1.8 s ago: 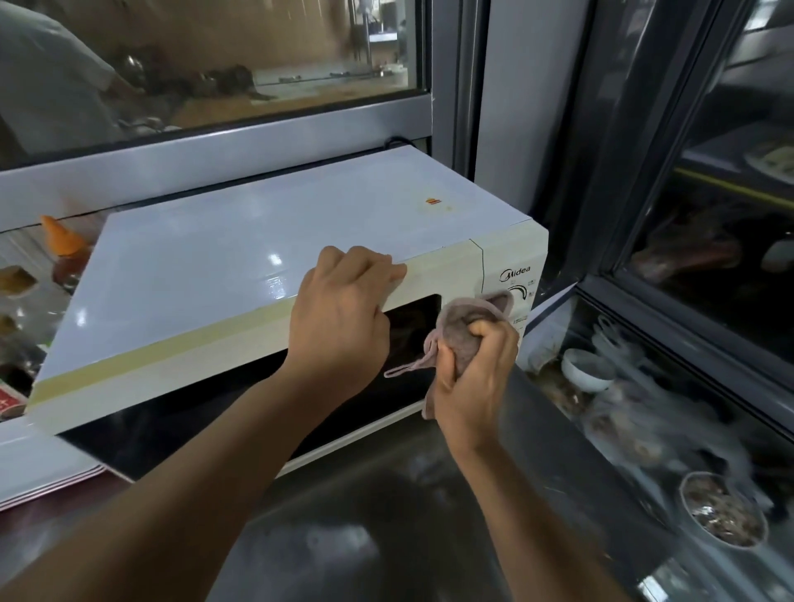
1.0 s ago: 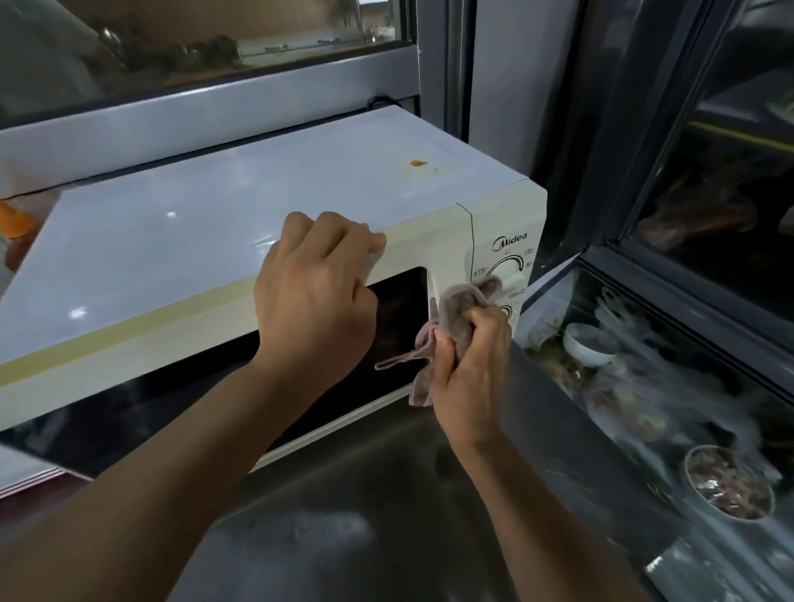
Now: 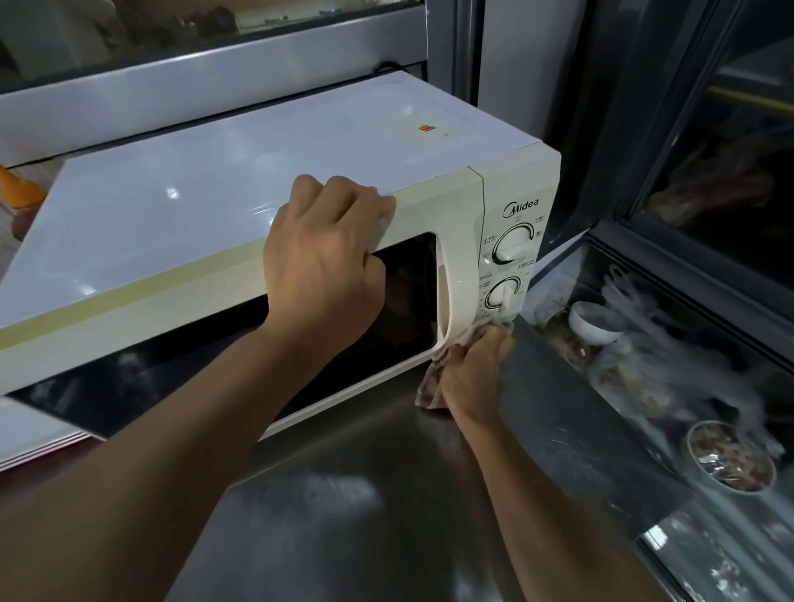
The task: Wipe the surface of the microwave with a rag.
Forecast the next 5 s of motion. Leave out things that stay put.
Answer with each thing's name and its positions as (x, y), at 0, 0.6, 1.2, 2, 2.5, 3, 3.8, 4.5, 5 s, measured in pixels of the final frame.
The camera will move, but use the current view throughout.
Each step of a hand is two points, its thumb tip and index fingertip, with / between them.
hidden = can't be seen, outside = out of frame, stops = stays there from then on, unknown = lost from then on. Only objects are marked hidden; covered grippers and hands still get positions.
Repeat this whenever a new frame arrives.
pinkish-gray rag: (444, 370) (419, 384) (413, 251) (377, 348) (378, 337) (380, 332) (386, 380) (364, 321) (262, 312)
left hand: (350, 252)/(376, 207) (310, 267)/(350, 201) (251, 314)/(292, 242) (255, 305)/(295, 241) (263, 305)/(294, 241) (262, 307)/(294, 240) (262, 306)/(293, 236) (166, 341)/(196, 267) outside/(41, 312)
right hand: (463, 342)/(477, 324) (441, 351)/(454, 342) (413, 274)/(434, 225) (384, 334)/(411, 303) (387, 322)/(447, 269) (386, 318)/(433, 270) (392, 350)/(411, 325) (374, 327)/(361, 311) (265, 318)/(254, 305)

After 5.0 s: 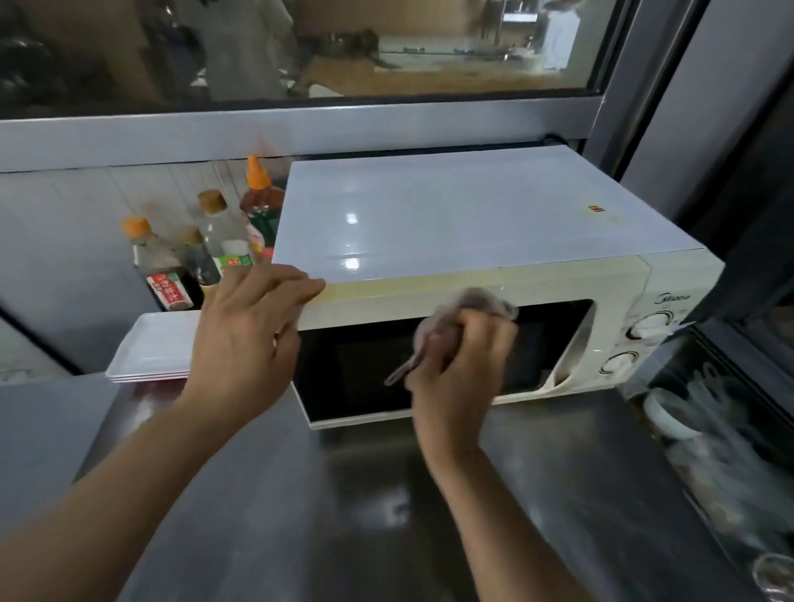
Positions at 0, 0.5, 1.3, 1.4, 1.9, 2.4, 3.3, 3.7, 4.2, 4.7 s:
pinkish-gray rag: (449, 325) (558, 322) (566, 321) (529, 330) (488, 341) (531, 356) (475, 380) (529, 347) (471, 389) (500, 400)
left hand: (280, 317)/(308, 283) (269, 320)/(301, 286) (274, 336)/(300, 290) (281, 337)/(301, 295) (291, 331)/(301, 296) (290, 330)/(302, 294) (290, 330)/(303, 288) (290, 331)/(300, 294) stops
right hand: (447, 330)/(447, 319) (555, 316)/(579, 292) (571, 326)/(588, 306) (532, 336)/(544, 319) (474, 355)/(496, 328) (537, 363)/(558, 339) (481, 390)/(494, 366) (534, 349)/(555, 323) (463, 406)/(487, 388) (505, 405)/(533, 384)

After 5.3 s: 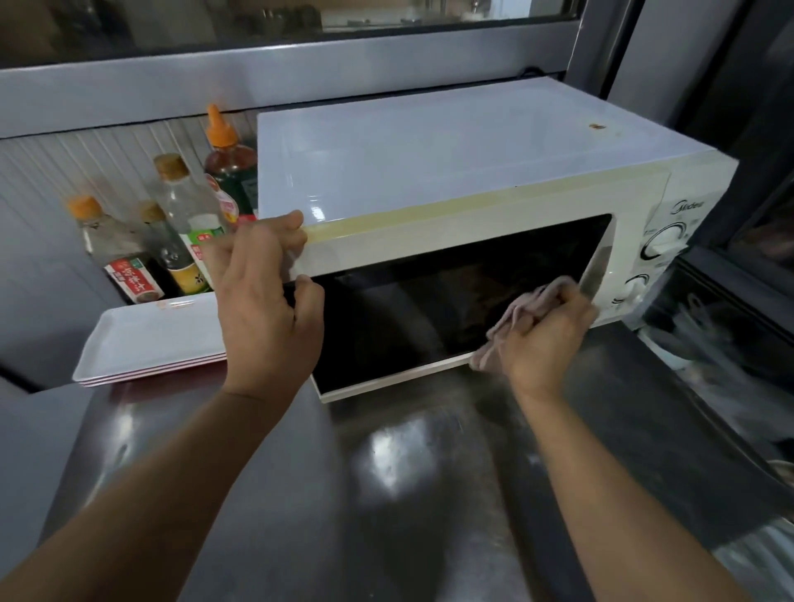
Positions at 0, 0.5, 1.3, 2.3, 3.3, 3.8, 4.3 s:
pinkish-gray rag: (521, 317) (485, 360) (448, 282) (376, 368) (314, 314) (333, 368) (326, 358)
left hand: (292, 285)/(301, 234) (290, 286)/(298, 236) (263, 295)/(301, 231) (248, 313)/(271, 227) (241, 331)/(271, 223) (252, 330)/(277, 229) (250, 328)/(272, 225)
right hand: (530, 315)/(532, 294) (501, 344)/(506, 328) (456, 267)/(469, 254) (392, 373)/(385, 365) (329, 303)/(297, 278) (359, 374)/(315, 355) (342, 357)/(315, 334)

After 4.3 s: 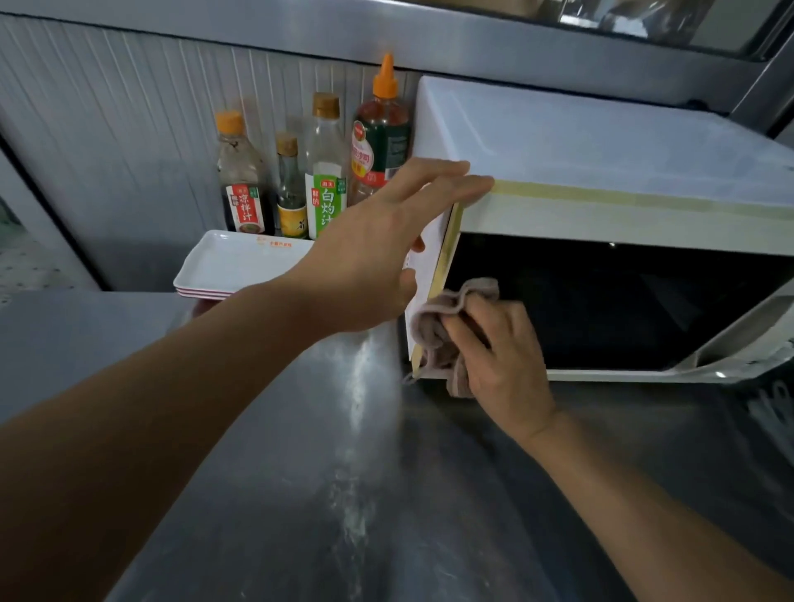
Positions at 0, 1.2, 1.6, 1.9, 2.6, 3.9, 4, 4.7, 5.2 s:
pinkish-gray rag: (447, 329) (423, 383) (521, 398) (624, 398) (560, 402) (500, 392) (581, 368) (481, 336) (473, 288)
left hand: (409, 271)/(483, 167) (431, 253)/(478, 182) (461, 238)/(480, 179) (488, 257)/(510, 202) (477, 262)/(507, 203) (402, 244)/(490, 170) (406, 241)/(490, 170) (394, 244)/(481, 175) (393, 259)/(478, 179)
right hand: (459, 334)/(448, 300) (441, 380)/(441, 378) (546, 376)/(542, 382) (646, 399)/(649, 386) (585, 377)/(575, 377) (525, 363)/(554, 359) (615, 344)/(645, 336) (467, 342)/(501, 312) (466, 286)/(492, 279)

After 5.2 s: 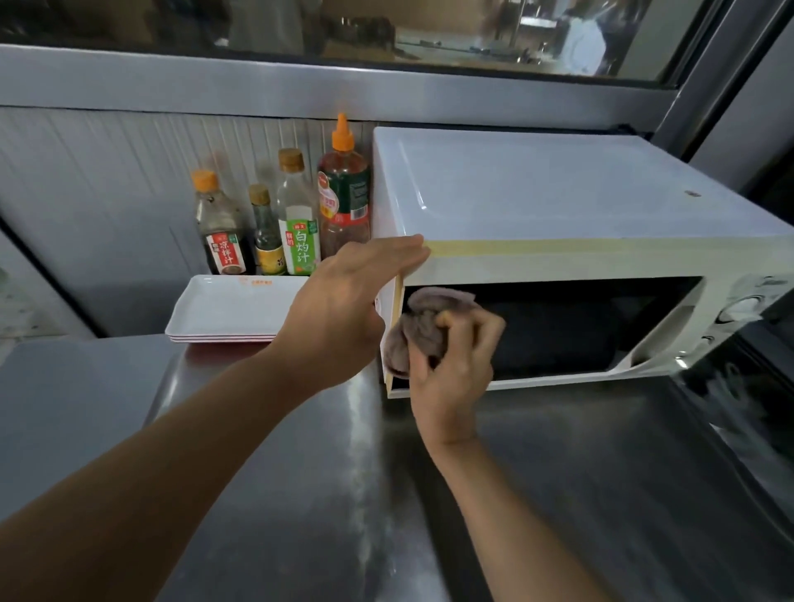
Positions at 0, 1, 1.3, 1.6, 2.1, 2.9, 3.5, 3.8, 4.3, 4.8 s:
pinkish-gray rag: (423, 326) (419, 398) (403, 421) (351, 449) (268, 433) (231, 336) (341, 227) (355, 183) (383, 218) (382, 323)
left hand: (351, 314)/(414, 243) (371, 331)/(417, 237) (318, 383)/(356, 288) (197, 525)/(220, 412) outside/(68, 487) (103, 356)/(162, 292) (240, 288)/(293, 239) (287, 256)/(334, 212) (333, 207)/(373, 151) (358, 206)/(392, 162)
right hand: (418, 324)/(436, 319) (418, 392)/(432, 375) (412, 426)/(412, 397) (363, 444)/(360, 416) (270, 426)/(268, 378) (239, 352)/(246, 317) (345, 261)/(357, 201) (367, 226)/(356, 167) (378, 242)/(392, 235) (367, 351)/(378, 321)

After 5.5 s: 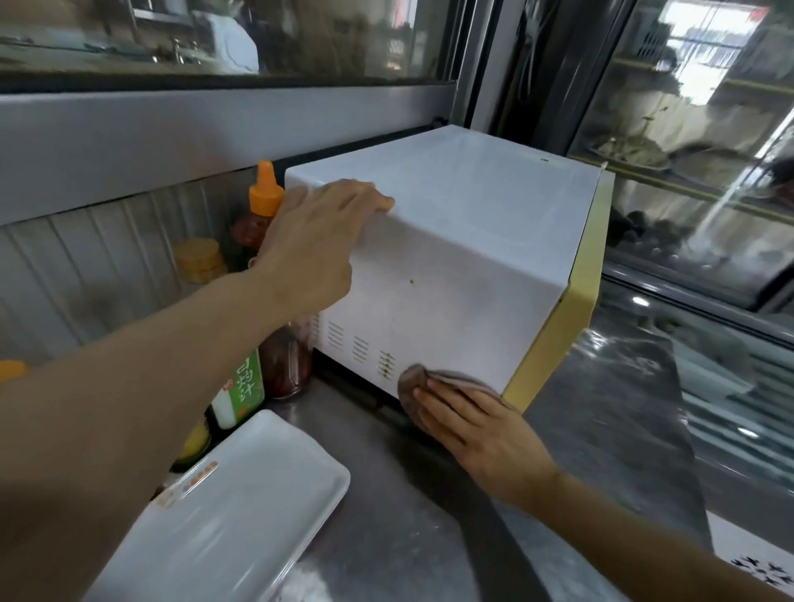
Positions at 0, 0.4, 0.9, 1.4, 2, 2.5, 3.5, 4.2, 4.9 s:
pinkish-gray rag: (434, 391) (404, 312) (400, 251) (351, 216) (353, 247) (357, 266) (452, 289) (516, 307) (446, 390)
left hand: (330, 258)/(383, 195) (314, 239)/(368, 190) (306, 216)/(349, 168) (297, 229)/(324, 178) (290, 227)/(323, 177) (307, 238)/(325, 175) (319, 223)/(333, 178) (323, 248)/(363, 182) (319, 256)/(357, 178)
right hand: (455, 431)/(428, 398) (410, 353)/(385, 310) (414, 302)/(388, 257) (353, 273)/(334, 231) (363, 301)/(339, 252) (366, 316)/(344, 274) (472, 333)/(439, 285) (512, 345)/(504, 299) (474, 435)/(432, 392)

